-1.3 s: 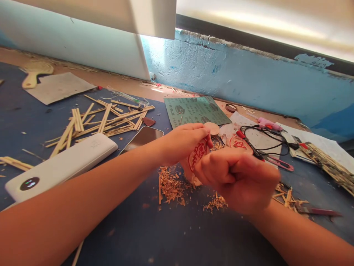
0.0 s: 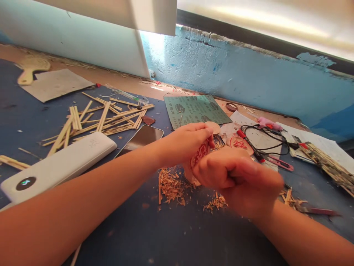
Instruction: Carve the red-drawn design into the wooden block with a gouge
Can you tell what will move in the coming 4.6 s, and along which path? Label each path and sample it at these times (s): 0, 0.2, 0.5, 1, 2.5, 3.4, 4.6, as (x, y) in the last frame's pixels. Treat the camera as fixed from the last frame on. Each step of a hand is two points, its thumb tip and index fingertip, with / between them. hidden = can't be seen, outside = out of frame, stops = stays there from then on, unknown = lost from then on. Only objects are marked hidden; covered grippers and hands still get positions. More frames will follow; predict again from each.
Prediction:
right hand: (234, 163)/(239, 184) (236, 160)/(240, 183) (233, 160)/(239, 183) (227, 154)/(239, 181) (220, 166)/(233, 187) (225, 165)/(237, 186) (201, 151)/(216, 172)

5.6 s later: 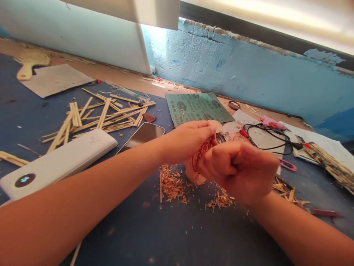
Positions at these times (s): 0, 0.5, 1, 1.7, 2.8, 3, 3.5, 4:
small carving gouge: hidden (269, 156) (264, 159) hidden (251, 169) (264, 172) (237, 166) (235, 137)
left hand: (218, 129)/(219, 141) (217, 130)/(219, 141) (216, 129)/(218, 141) (217, 129)/(218, 142) (219, 130)/(219, 142) (220, 130)/(219, 142) (219, 129)/(218, 140) (207, 146)/(204, 141)
right hand: (245, 129)/(255, 175) (259, 121)/(272, 173) (236, 143)/(244, 175) (245, 153)/(245, 179) (217, 163)/(235, 187) (217, 164)/(236, 188) (207, 161)/(225, 186) (210, 133)/(215, 155)

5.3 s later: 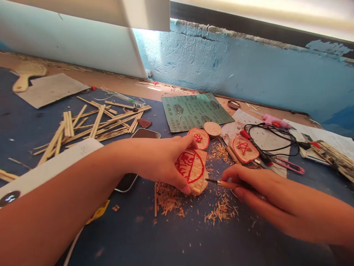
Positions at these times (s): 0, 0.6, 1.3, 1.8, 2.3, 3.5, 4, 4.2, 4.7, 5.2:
small carving gouge: (226, 184) (220, 189) (219, 187) (218, 188) (218, 187) (216, 189) (216, 191) (219, 193) (216, 190) (213, 188)
right hand: (236, 194)/(224, 190) (227, 196)/(214, 190) (227, 195)/(214, 189) (229, 195)/(216, 190) (228, 196)/(215, 189) (241, 197)/(218, 196) (234, 204)/(218, 191) (231, 208)/(216, 191) (231, 198)/(214, 193) (236, 198)/(214, 191)

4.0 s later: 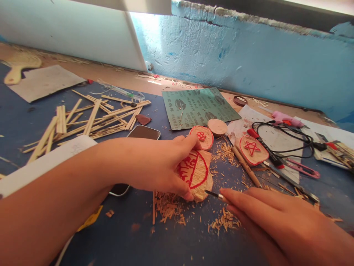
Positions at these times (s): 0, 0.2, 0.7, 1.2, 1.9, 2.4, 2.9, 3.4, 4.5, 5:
small carving gouge: (222, 197) (225, 200) (222, 197) (219, 195) (222, 198) (216, 192) (220, 198) (212, 191) hidden hidden
right hand: (243, 214)/(223, 198) (240, 219)/(221, 198) (240, 208)/(220, 200) (247, 209)/(220, 198) (232, 203)/(217, 197) (243, 200)/(216, 194) (228, 202)/(218, 196) (249, 207)/(218, 190) unknown

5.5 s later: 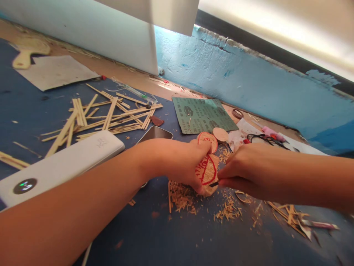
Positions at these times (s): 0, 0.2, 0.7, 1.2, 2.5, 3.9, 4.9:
small carving gouge: hidden (218, 186) (222, 186) (220, 194) (229, 186) (228, 189) (226, 190)
left hand: (207, 195)/(206, 152) (207, 196)/(207, 150) (209, 197)/(206, 152) (207, 197)/(206, 149) (204, 192)/(205, 151) (215, 162)/(217, 163) (210, 183)/(216, 163)

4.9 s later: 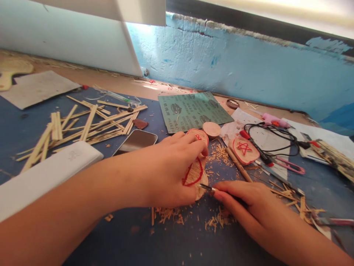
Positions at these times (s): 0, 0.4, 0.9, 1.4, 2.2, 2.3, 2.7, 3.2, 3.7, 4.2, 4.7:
wooden block with red circular design: (192, 174) (191, 172) (195, 164) (198, 166) (205, 182) (201, 190) (196, 199) (196, 199) (196, 198) (195, 192) (197, 172)
small carving gouge: (219, 192) (217, 193) (217, 193) (215, 194) (212, 194) (208, 192) (206, 194) (206, 194) (207, 194) (204, 195) (215, 192)
left hand: (196, 188)/(204, 162) (198, 169)/(205, 162) (206, 172)/(196, 139) (207, 149)/(215, 139) (232, 158)/(241, 154) (233, 160)/(241, 155) (233, 159)/(240, 156) (245, 171)/(250, 166) (237, 166)/(244, 158) (231, 161)/(238, 154) (208, 157)/(222, 138)
right hand: (214, 195)/(213, 211) (214, 196)/(213, 209) (216, 196)/(212, 208) (227, 203)/(211, 194) (246, 217)/(219, 208) (263, 230)/(225, 215) (265, 238)/(224, 220) (241, 233)/(219, 213) (254, 239)/(220, 219) (251, 236)/(223, 227) (244, 218)/(232, 221)

